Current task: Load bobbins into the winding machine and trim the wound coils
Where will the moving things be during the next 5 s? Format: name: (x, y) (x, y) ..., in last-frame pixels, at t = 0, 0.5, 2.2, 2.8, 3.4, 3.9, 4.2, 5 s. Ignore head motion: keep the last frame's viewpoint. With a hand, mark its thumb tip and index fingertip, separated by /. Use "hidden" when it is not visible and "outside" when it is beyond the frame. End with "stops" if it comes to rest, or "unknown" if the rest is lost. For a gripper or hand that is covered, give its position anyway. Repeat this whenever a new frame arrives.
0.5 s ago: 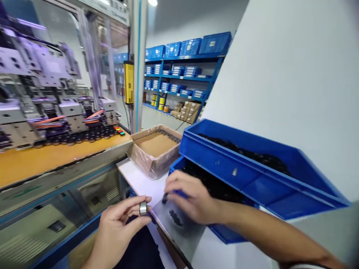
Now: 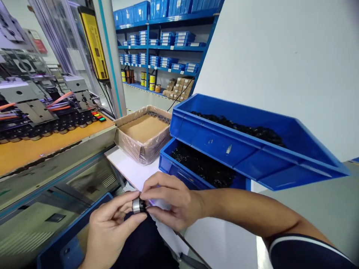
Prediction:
silver metal stator core: hidden hidden hidden hidden hidden hidden (165, 127) (114, 144)
right hand: (148, 208)/(141, 201) (148, 217)/(143, 201) (147, 204)/(139, 207) (173, 155)/(171, 154) (188, 167)/(184, 171) (186, 174)/(183, 175) (190, 170)/(186, 173) (179, 157)/(178, 161)

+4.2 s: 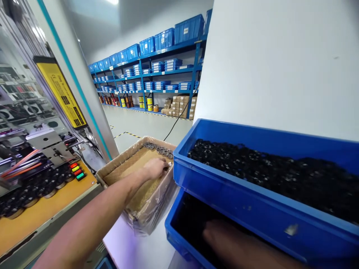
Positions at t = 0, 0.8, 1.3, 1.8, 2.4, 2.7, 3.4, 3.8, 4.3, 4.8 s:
silver metal stator core: (167, 167) outside hidden hidden hidden hidden hidden hidden hidden hidden
left hand: (170, 173)/(170, 168) outside unknown
right hand: (218, 248)/(212, 251) (196, 231)/(195, 237) unknown

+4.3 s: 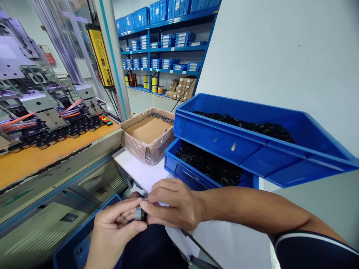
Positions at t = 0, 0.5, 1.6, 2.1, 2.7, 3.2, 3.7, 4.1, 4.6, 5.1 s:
silver metal stator core: (139, 214) (141, 206) (131, 211) (115, 212) (121, 212) (146, 207) (146, 208) (150, 210) (151, 208) (150, 203)
black plastic end cap: hidden hidden hidden hidden hidden (152, 208) (152, 210) (150, 203) (151, 202) (150, 198)
left hand: (149, 221)/(140, 200) (148, 212)/(138, 197) (141, 215)/(131, 201) (126, 221)/(121, 204) (129, 221)/(123, 203) (156, 214)/(148, 195) (155, 214)/(146, 195) (153, 214)/(149, 200) (147, 206)/(148, 193) (148, 205)/(147, 195)
right hand: (146, 222)/(143, 207) (150, 213)/(143, 201) unknown

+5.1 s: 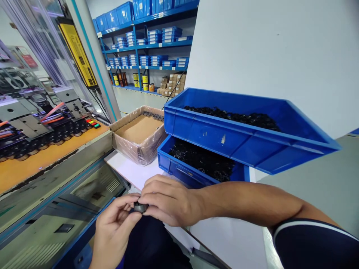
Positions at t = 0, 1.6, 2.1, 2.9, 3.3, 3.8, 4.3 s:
silver metal stator core: hidden (157, 124) (156, 125) (95, 213) (120, 223) (131, 215) (131, 214)
black plastic end cap: hidden hidden hidden (129, 187) (133, 215) (137, 213) (137, 215)
left hand: (139, 210)/(138, 199) (124, 125)/(123, 122) (163, 128)/(163, 126) (107, 213)/(104, 197) (134, 218)/(128, 203) (138, 217)/(134, 200) (144, 220)/(135, 199)
right hand: (145, 213)/(140, 202) (177, 164)/(178, 165) (182, 158)/(178, 164) (138, 187)/(132, 188) (135, 220)/(138, 218) (140, 211)/(137, 205) (145, 214)/(137, 209)

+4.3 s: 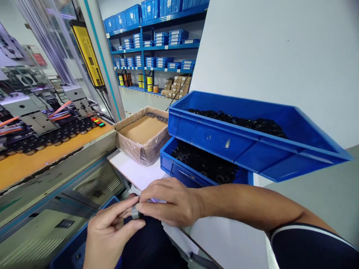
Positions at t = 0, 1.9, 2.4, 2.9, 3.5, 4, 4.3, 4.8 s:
silver metal stator core: (135, 212) (104, 221) (128, 223) (136, 212) (138, 211) (142, 216) (140, 206) (144, 204)
black plastic end cap: hidden hidden (138, 218) (143, 212) (144, 212) (142, 210) (141, 200) (143, 200)
left hand: (146, 220)/(138, 199) (127, 222)/(122, 205) (140, 228)/(137, 207) (148, 217)/(138, 199) (150, 216)/(139, 201) (141, 219)/(141, 213) (133, 206)/(139, 191) (141, 208)/(141, 199)

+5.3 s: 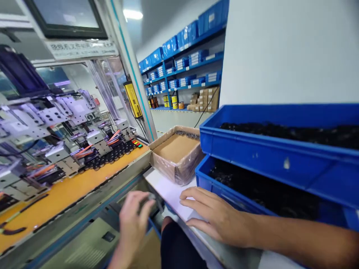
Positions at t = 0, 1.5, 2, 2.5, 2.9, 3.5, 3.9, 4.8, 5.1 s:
silver metal stator core: hidden hidden (171, 162) (159, 222) (180, 233) stops
black plastic end cap: hidden hidden hidden (179, 217) (186, 234) (187, 232) (188, 234) (185, 235) (185, 235)
left hand: (153, 195)/(153, 195) (206, 136)/(201, 140) (173, 164)/(173, 156) (162, 228)/(158, 214) (189, 242)/(181, 222) (194, 240)/(180, 220) stops
right hand: (192, 215)/(186, 205) (237, 182)/(228, 188) (220, 178)/(225, 186) (177, 226)/(181, 223) (186, 241)/(188, 239) (189, 238)/(186, 223) (190, 238)/(185, 224) stops

